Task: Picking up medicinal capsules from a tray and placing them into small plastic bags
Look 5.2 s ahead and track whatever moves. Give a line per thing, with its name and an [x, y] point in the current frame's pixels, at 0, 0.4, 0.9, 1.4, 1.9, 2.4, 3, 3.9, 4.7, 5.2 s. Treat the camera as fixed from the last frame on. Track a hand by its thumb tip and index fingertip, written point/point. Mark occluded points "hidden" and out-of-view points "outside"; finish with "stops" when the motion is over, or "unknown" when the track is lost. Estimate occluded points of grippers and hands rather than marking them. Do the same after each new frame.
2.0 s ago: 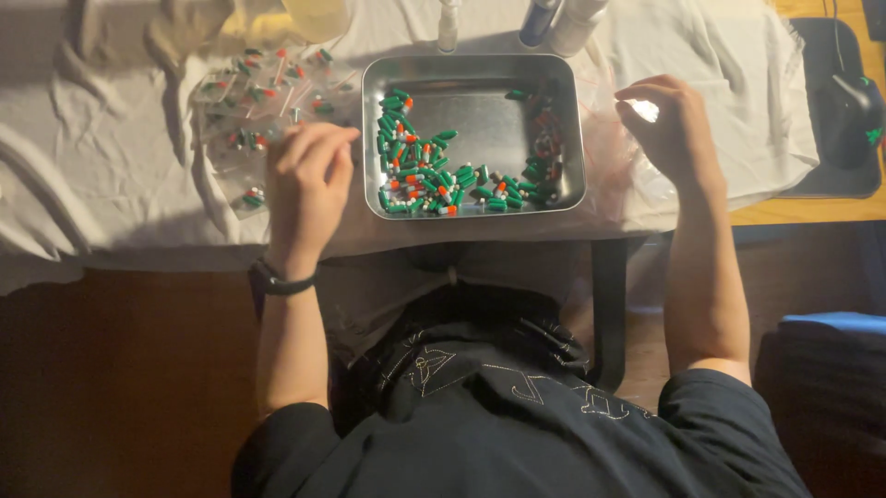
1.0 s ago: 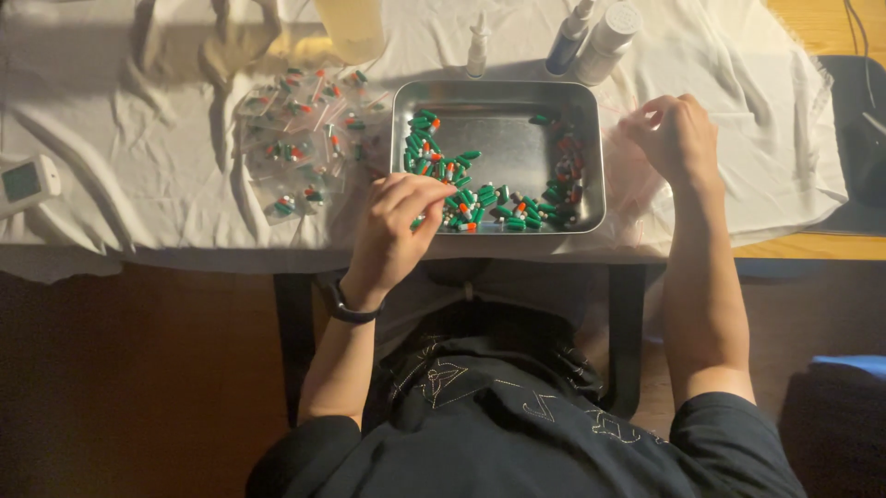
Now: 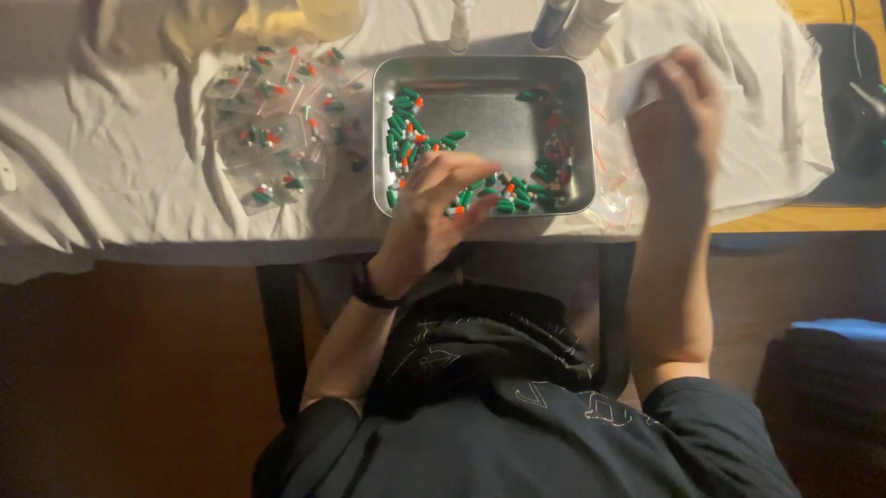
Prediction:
small clear zip bag: [637, 87] [535, 146] [488, 135] [486, 169] [386, 169] [373, 184] [377, 162] [400, 130] [406, 118] [399, 123]
left hand: [497, 199]/[497, 168] [544, 192]/[523, 129] [514, 159]/[497, 121] [510, 169]/[509, 143] [397, 172]/[382, 152] [389, 181]/[370, 161] [391, 164]/[370, 142] [409, 132]/[398, 110] [424, 125]/[398, 97] [417, 130]/[395, 100]
right hand: [658, 62]/[664, 75] [541, 116]/[544, 123] [551, 144]/[542, 140] [487, 180]/[487, 157] [507, 102]/[501, 104] [462, 122]/[454, 119] [458, 113]/[444, 115] [462, 109]/[459, 112] [449, 129]/[441, 133] [456, 113]/[445, 110]

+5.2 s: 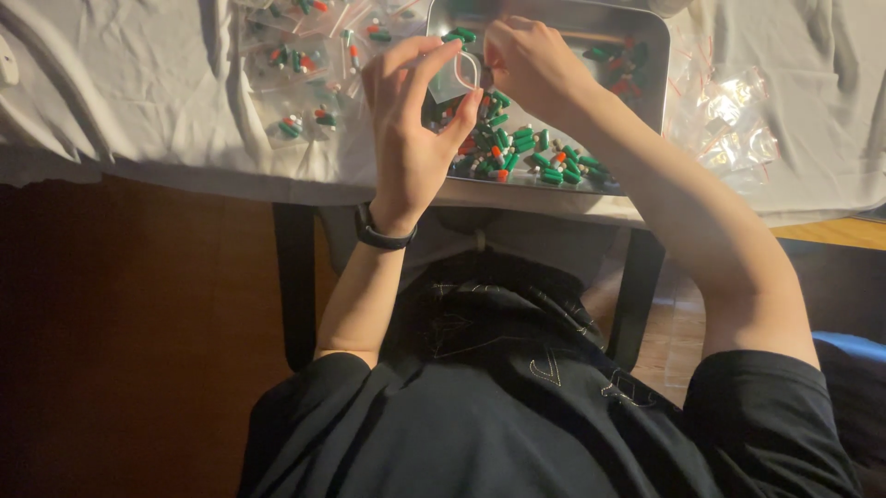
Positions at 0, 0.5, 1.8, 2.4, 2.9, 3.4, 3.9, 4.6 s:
small clear zip bag: [457, 76] [461, 76] [456, 86] [459, 90] [467, 92] [490, 99] [478, 97] [485, 103]
orange and white capsule: [489, 72] [475, 66] [463, 82] [464, 85] hidden hidden hidden hidden
dark blue capsule: hidden hidden hidden hidden hidden hidden [530, 129] [518, 104]
left hand: [475, 86]/[457, 49] [485, 91]/[453, 49] [473, 95]/[455, 61] [479, 100]/[459, 65] [488, 103]/[468, 67] [522, 112]/[499, 69] [496, 105]/[481, 71] [504, 109]/[490, 74]
right hand: [509, 69]/[498, 64] [475, 63]/[472, 56] [539, 143]/[528, 131] [565, 129]/[551, 127] [564, 116]/[562, 112] [514, 86]/[513, 83] [529, 128]/[526, 124] [533, 110]/[528, 102]

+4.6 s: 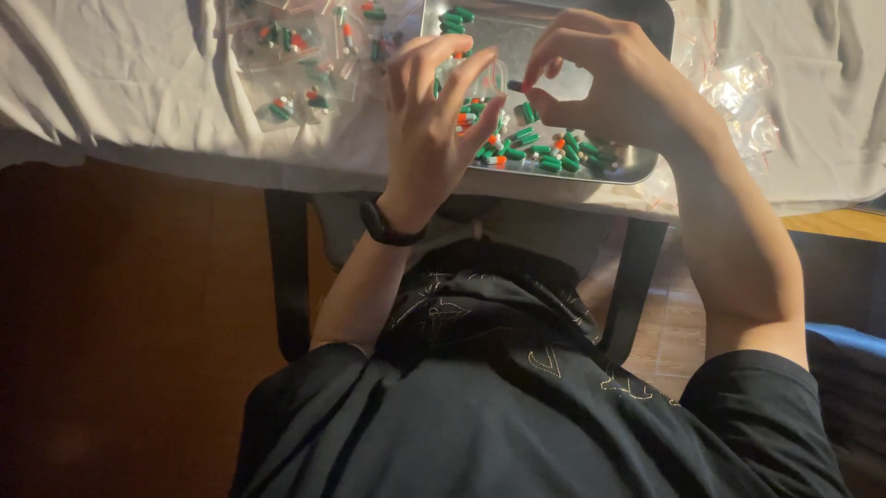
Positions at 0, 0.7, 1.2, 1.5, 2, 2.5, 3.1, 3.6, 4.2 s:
small clear zip bag: [485, 83] [493, 77] [505, 96] [513, 100] [517, 108] [511, 110] [465, 90] [236, 7] [250, 5]
left hand: [504, 90]/[489, 53] [515, 90]/[496, 50] [509, 101]/[495, 96] [505, 104]/[499, 102] [503, 110]/[499, 107] [495, 107]/[484, 103] [428, 90]/[428, 83] [258, 24]/[257, 23] [325, 57]/[322, 101]
right hand: [533, 92]/[529, 83] [498, 92]/[512, 75] [517, 98]/[513, 45] [509, 105]/[509, 62] [507, 110]/[517, 109] [510, 105]/[521, 103] [529, 78]/[535, 51] [593, 65]/[581, 59] [783, 38]/[767, 33]

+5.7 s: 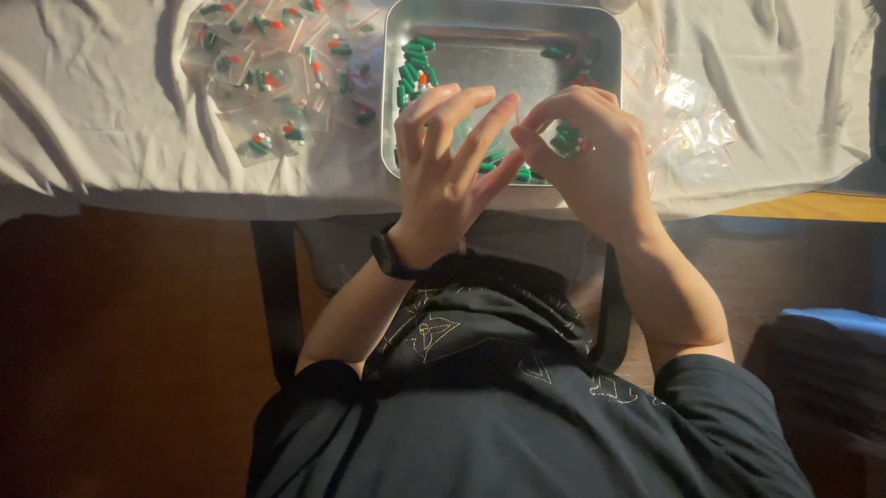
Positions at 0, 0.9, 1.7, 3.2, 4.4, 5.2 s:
small clear zip bag: [509, 133] [499, 140] [474, 140] [478, 134] [474, 116] [480, 121]
left hand: [530, 135]/[511, 98] [519, 150]/[507, 115] [497, 147]/[480, 115] [501, 140]/[482, 105] [496, 123]/[480, 89] [504, 133]/[489, 97]
right hand: [521, 127]/[527, 135] [491, 185]/[489, 169] [584, 64]/[572, 49] [563, 76]/[554, 44] [592, 83]/[586, 93] [588, 100]/[580, 115]

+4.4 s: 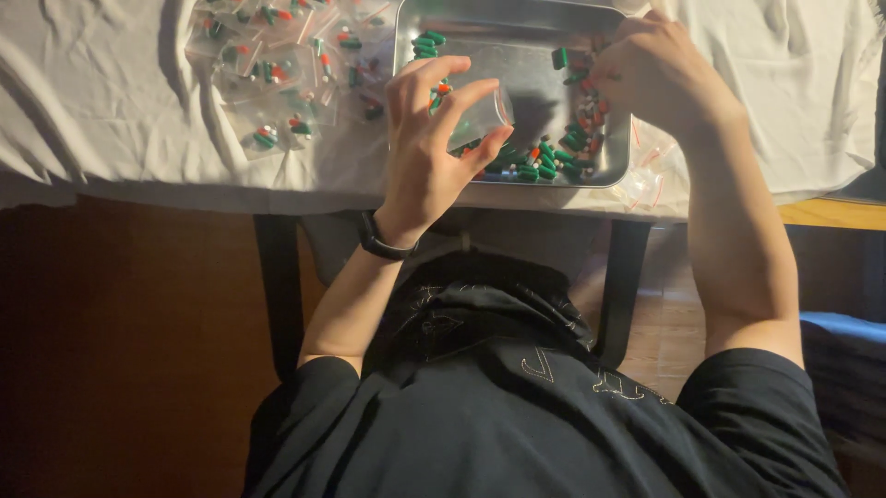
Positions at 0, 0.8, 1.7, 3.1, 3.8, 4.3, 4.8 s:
dark blue capsule: hidden hidden hidden hidden hidden [526, 152] [519, 112]
right hand: [602, 81]/[595, 91] [597, 98]/[588, 113] [594, 98]/[584, 112] [537, 127]/[527, 124] [538, 157]/[545, 158] [529, 160]/[536, 152] [535, 116]/[528, 113]

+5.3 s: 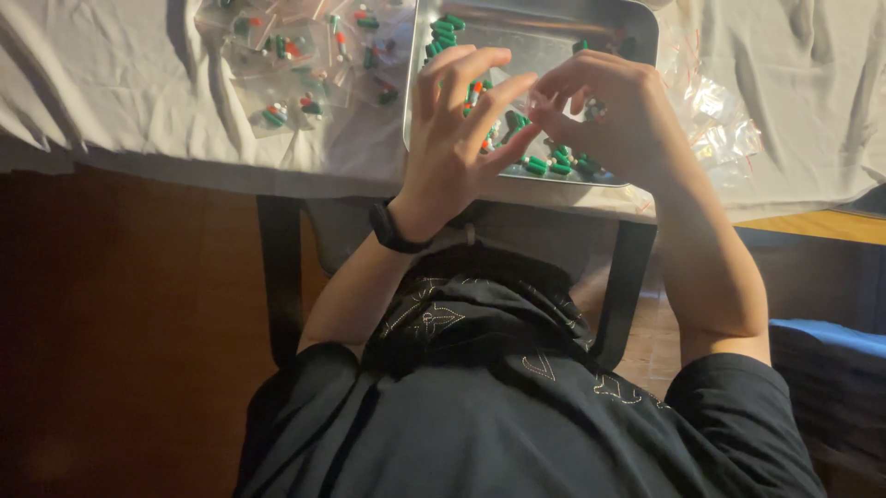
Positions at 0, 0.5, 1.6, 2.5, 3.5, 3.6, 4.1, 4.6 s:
small clear zip bag: [518, 111] [519, 106] [523, 118] [241, 27] [246, 5] stops
small clear zip bag: hidden hidden hidden hidden hidden hidden [731, 109] [558, 128]
left hand: [543, 114]/[531, 76] [534, 113]/[530, 86] [512, 111]/[509, 115] [256, 17]/[259, 17] [307, 68]/[314, 108] [313, 69]/[325, 110] [433, 100]/[434, 113] [577, 147]/[566, 106]
right hand: [532, 103]/[536, 101] [542, 99]/[542, 100] [541, 107]/[550, 115] [554, 102]/[559, 101] [709, 113]/[713, 110] [694, 123]/[713, 112] [733, 94]/[745, 97] [551, 123]/[584, 77]

